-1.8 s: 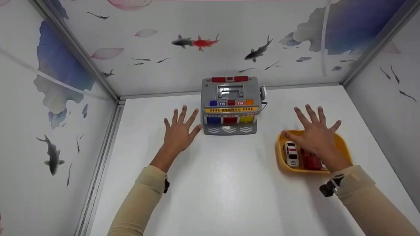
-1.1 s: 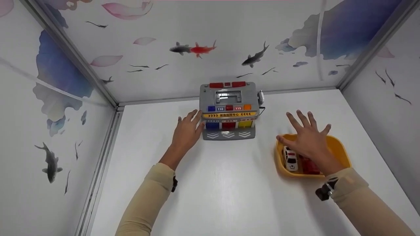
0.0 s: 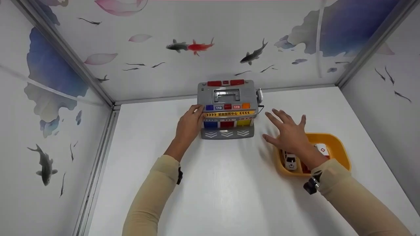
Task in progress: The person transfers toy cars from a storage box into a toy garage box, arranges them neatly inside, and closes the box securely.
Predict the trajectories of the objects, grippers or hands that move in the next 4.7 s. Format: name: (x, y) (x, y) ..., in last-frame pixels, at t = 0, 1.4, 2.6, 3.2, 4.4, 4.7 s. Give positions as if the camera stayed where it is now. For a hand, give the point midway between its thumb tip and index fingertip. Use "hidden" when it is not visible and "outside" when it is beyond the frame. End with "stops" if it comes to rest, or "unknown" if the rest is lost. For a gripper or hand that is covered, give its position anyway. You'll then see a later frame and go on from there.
right hand: (267, 126) (252, 117) stops

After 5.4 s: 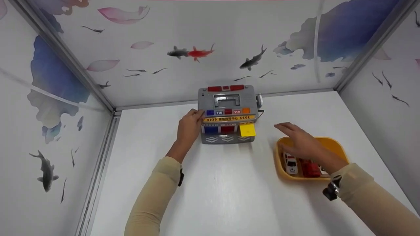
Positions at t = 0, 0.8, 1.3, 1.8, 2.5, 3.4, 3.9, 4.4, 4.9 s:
white toy ambulance: (324, 170) (324, 170) (324, 170) (324, 170) (323, 162) (321, 160) (325, 159) (317, 154) (304, 150)
right hand: (279, 136) (299, 145) (312, 150) (318, 159) (319, 163) (318, 160) (320, 159) (314, 154) (302, 149)

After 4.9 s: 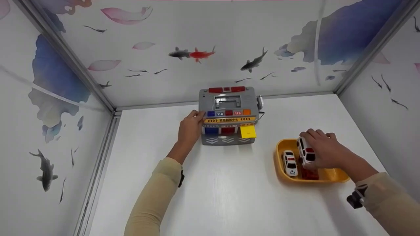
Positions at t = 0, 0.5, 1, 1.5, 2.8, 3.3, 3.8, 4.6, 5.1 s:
white toy ambulance: (306, 151) (292, 150) (280, 149) (269, 150) (251, 154) (248, 150) (247, 148) (244, 148) (245, 145)
right hand: (302, 151) (290, 150) (278, 149) (267, 151) (250, 154) (248, 150) (247, 149) (245, 148) (247, 146)

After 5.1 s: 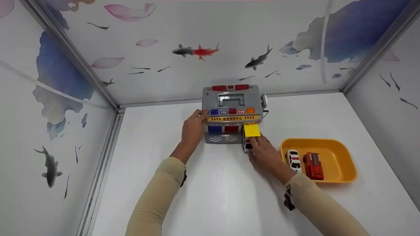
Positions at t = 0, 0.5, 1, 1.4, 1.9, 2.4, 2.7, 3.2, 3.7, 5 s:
right hand: (251, 145) (253, 143) (252, 146) (253, 148) (251, 147) (251, 148) (251, 146) (250, 143) (253, 145) (255, 127)

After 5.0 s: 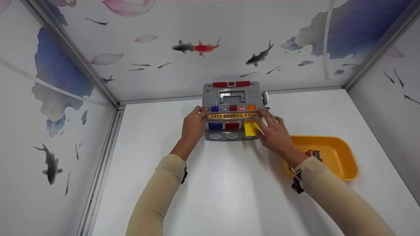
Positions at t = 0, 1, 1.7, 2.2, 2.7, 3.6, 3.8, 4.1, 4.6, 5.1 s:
right hand: (255, 124) (251, 121) (252, 117) (251, 117) (251, 116) (251, 117) (251, 117) (249, 120) (240, 120) (236, 119)

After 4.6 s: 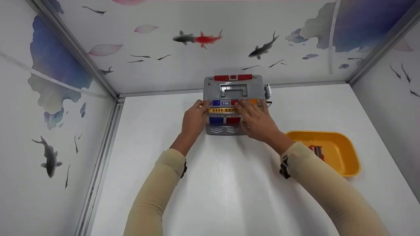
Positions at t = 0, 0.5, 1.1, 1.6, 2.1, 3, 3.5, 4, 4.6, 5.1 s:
right hand: (241, 114) (238, 114) (239, 113) (239, 115) (241, 117) (253, 130) (269, 135) (290, 143) (309, 153) (308, 159)

